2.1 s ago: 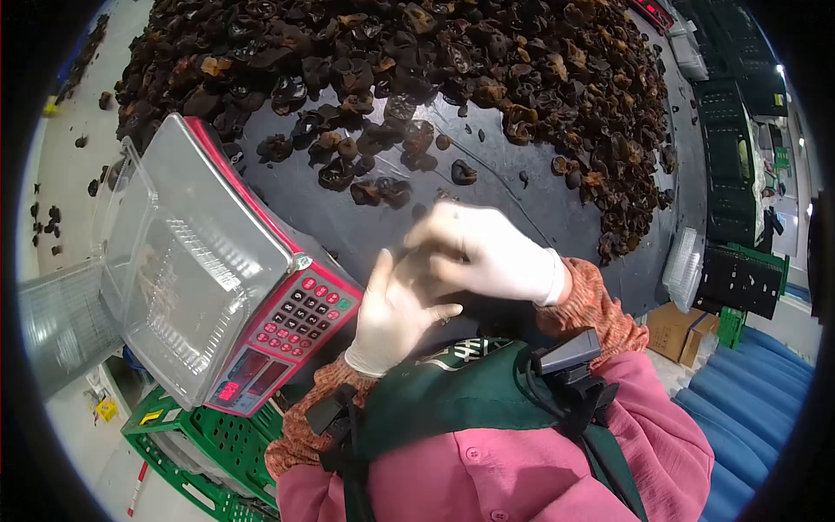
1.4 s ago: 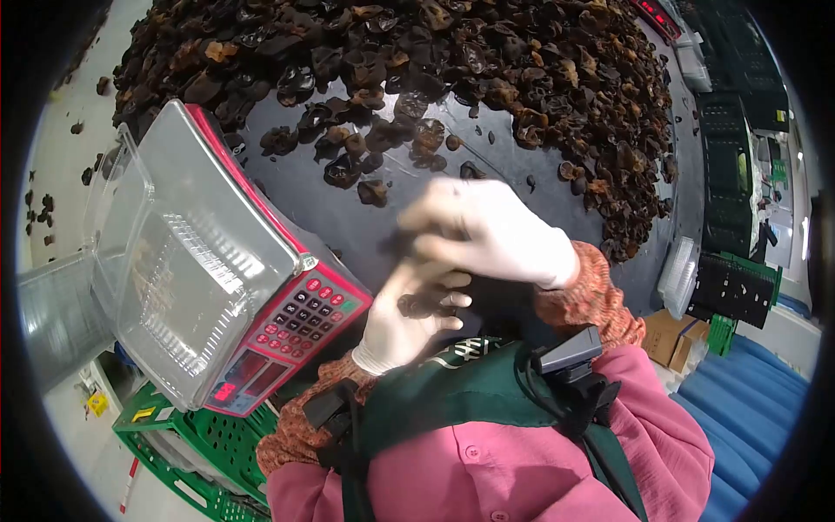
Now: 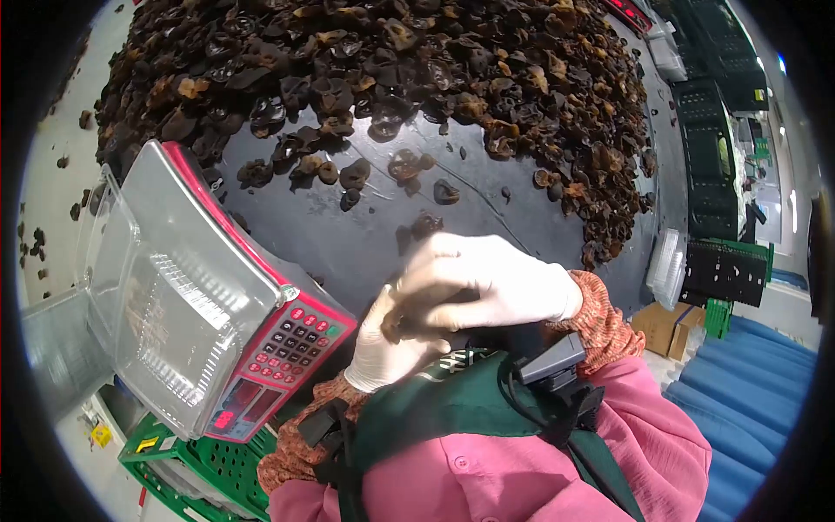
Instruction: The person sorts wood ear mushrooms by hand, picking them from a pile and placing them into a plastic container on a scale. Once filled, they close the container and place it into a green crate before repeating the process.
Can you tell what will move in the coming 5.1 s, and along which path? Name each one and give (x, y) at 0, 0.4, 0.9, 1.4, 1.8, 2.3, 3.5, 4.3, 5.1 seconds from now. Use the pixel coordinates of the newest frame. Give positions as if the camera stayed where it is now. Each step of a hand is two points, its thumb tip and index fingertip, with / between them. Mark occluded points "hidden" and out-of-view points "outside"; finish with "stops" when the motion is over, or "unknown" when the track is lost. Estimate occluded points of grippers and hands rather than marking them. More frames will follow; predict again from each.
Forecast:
handful of wood ear mushrooms: (407, 321) (412, 336) (412, 333) (419, 350) (446, 373) (229, 422) (180, 348) stops
left hand: (385, 284)/(433, 276) (390, 305)/(425, 297) (396, 300)/(431, 294) (410, 316)/(445, 298) (444, 356)/(474, 342) (179, 429)/(170, 360) (445, 331)/(450, 307) (394, 325)/(397, 298) (399, 327)/(401, 299)
right hand: (436, 309)/(421, 293) (412, 163)/(415, 154) (390, 137)/(392, 122) (471, 364)/(444, 351) (503, 253)/(487, 245) (524, 291)/(512, 283) (527, 320)/(535, 295) (419, 295)/(421, 277) (628, 219)/(642, 210)

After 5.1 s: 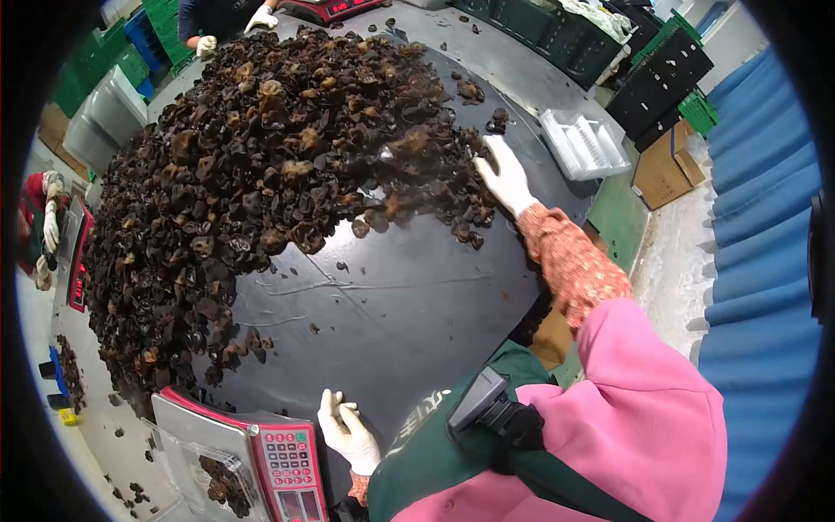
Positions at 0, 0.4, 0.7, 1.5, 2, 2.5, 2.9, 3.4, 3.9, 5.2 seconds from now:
handful of wood ear mushrooms: hidden hidden hidden hidden (361, 394) (359, 422) (350, 424) (356, 415) (357, 398) (368, 399)
left hand: (343, 408)/(327, 390) (340, 406)/(327, 389) (341, 405)/(327, 388) (391, 393)/(374, 375) (346, 397)/(358, 385) (326, 406)/(349, 391) (321, 409)/(349, 391) (330, 401)/(349, 390) (331, 393)/(354, 374) (324, 389)/(361, 368)
right hand: (478, 161)/(485, 138) (302, 232)/(286, 192) (363, 298)/(335, 286) (386, 308)/(380, 302) (370, 322)/(368, 313) (347, 395)/(334, 379) (348, 402)/(331, 385) (339, 322)/(345, 330) (366, 379)/(372, 377) (359, 277)/(356, 266)

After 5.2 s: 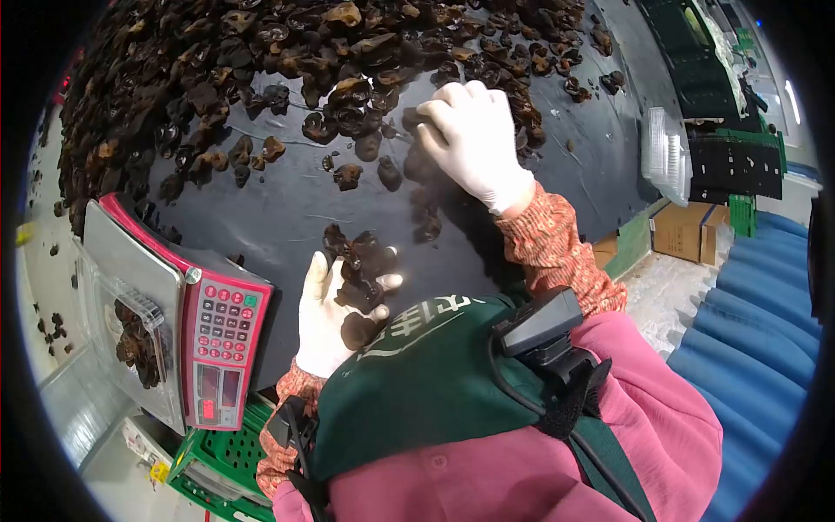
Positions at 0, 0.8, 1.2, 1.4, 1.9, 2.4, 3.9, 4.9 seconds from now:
handful of wood ear mushrooms: (360, 284) (364, 296) (374, 292) (371, 298) (365, 297) (371, 296) (92, 396) hidden
left hand: (310, 250)/(368, 241) (333, 260)/(371, 254) (331, 257)/(382, 257) (343, 257)/(382, 255) (341, 261)/(375, 255) (337, 260)/(385, 255) (65, 413)/(52, 357) (88, 399)/(78, 339)
right hand: (425, 131)/(429, 115) (430, 171)/(435, 162) (425, 228)/(429, 213) (440, 237)/(431, 221) (455, 200)/(456, 195) (439, 260)/(424, 253) (417, 247)/(398, 236) (558, 173)/(550, 162)

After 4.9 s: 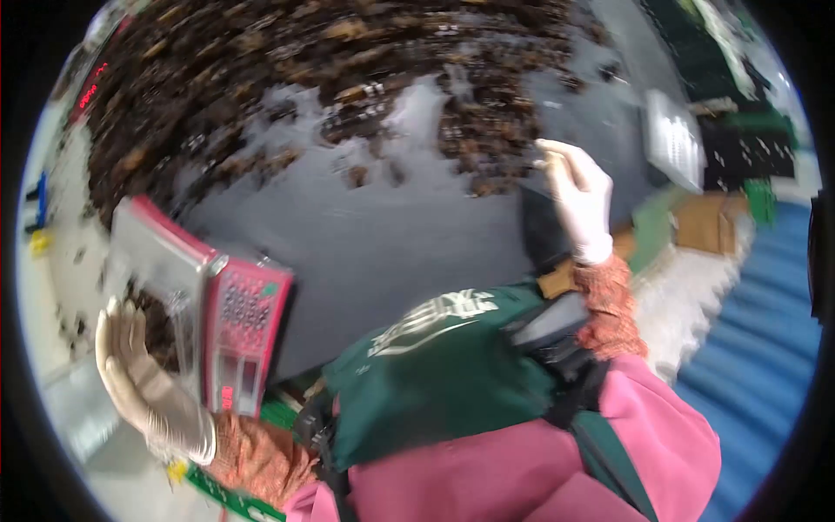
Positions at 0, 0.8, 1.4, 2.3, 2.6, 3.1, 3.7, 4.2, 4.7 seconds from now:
handful of wood ear mushrooms: hidden (425, 258) (439, 262) (424, 256) (423, 258) (420, 245) (428, 243) (421, 241) (409, 247)
left hand: (106, 361)/(104, 311) (414, 212)/(450, 223) (425, 212)/(463, 230) (411, 216)/(448, 224) (403, 217)/(439, 224) (392, 203)/(442, 212) (392, 205)/(437, 209) (375, 203)/(424, 205) (365, 207)/(415, 210)
right hand: (551, 157)/(543, 147) (480, 239)/(478, 210) (491, 234)/(491, 200) (517, 165)/(511, 166) (482, 136)/(486, 126) (474, 190)/(468, 175) (476, 189)/(468, 177) (462, 192)/(461, 174) (437, 173)/(430, 163)

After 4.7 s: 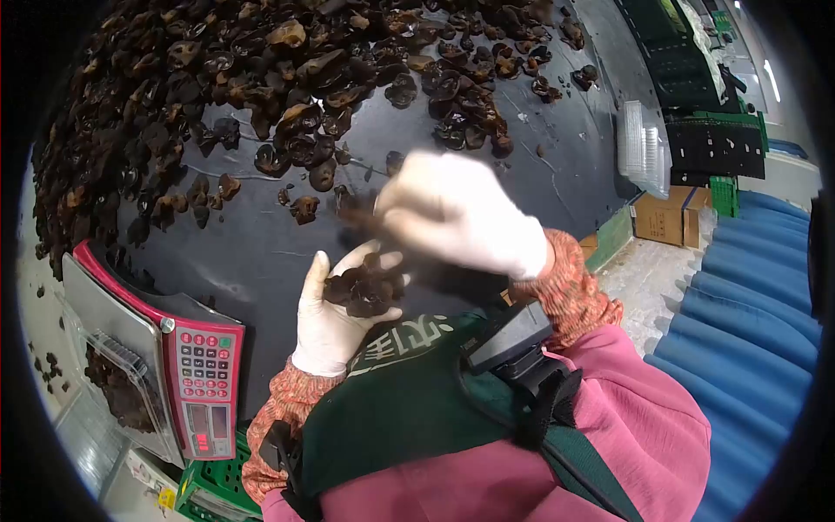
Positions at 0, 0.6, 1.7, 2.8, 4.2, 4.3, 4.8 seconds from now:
handful of wood ear mushrooms: (365, 288) (255, 323) (121, 392) hidden hidden hidden hidden
left hand: (314, 251)/(370, 246) (180, 311)/(235, 270) (129, 491)/(114, 469) (142, 431)/(106, 425) (295, 279)/(343, 260) (303, 279)/(349, 265) (296, 279)/(339, 286)
right hand: (395, 221)/(386, 209) (399, 167)/(388, 149) (346, 231)/(328, 216) (541, 240)/(529, 237) (382, 233)/(383, 217) (382, 197)/(386, 167) (333, 200)/(334, 179)

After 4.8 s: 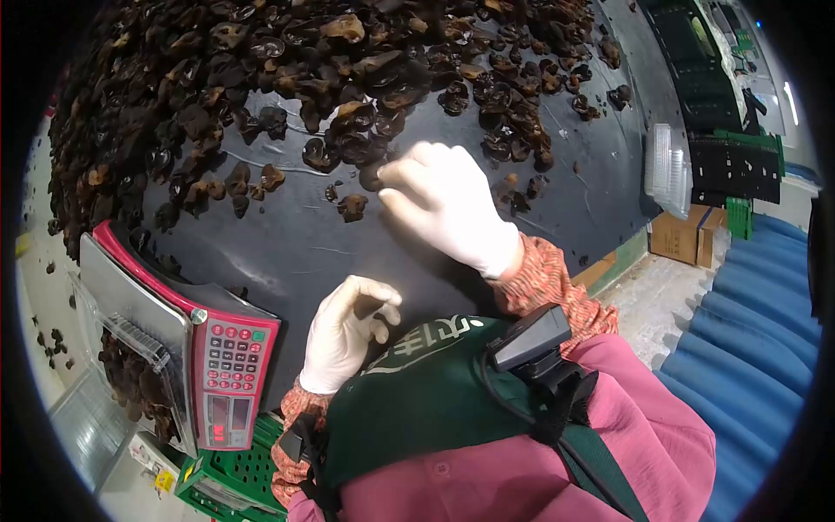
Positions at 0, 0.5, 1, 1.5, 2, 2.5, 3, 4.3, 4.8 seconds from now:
clear plastic clamshell container: (130, 376) (130, 376) (130, 376) (130, 376) (130, 376) (130, 376) (130, 376) (141, 387) (158, 466)
small handful of wood ear mushrooms: (369, 311) (361, 299) (358, 313) (342, 369) (124, 447) hidden hidden hidden hidden
left hand: (343, 277)/(385, 287) (331, 266)/(377, 275) (325, 284)/(371, 272) (330, 349)/(353, 344) (115, 440)/(101, 422) (150, 478)/(141, 459) (157, 478)/(149, 460) (197, 454)/(197, 444) (214, 510)/(195, 480)
right hand: (388, 202)/(391, 181) (390, 217)/(381, 197) (368, 291)/(357, 274) (305, 201)/(304, 188) (137, 395)/(120, 393) (170, 374)/(142, 389) (122, 395)/(117, 400) (136, 369)/(146, 353) (162, 478)/(156, 467)

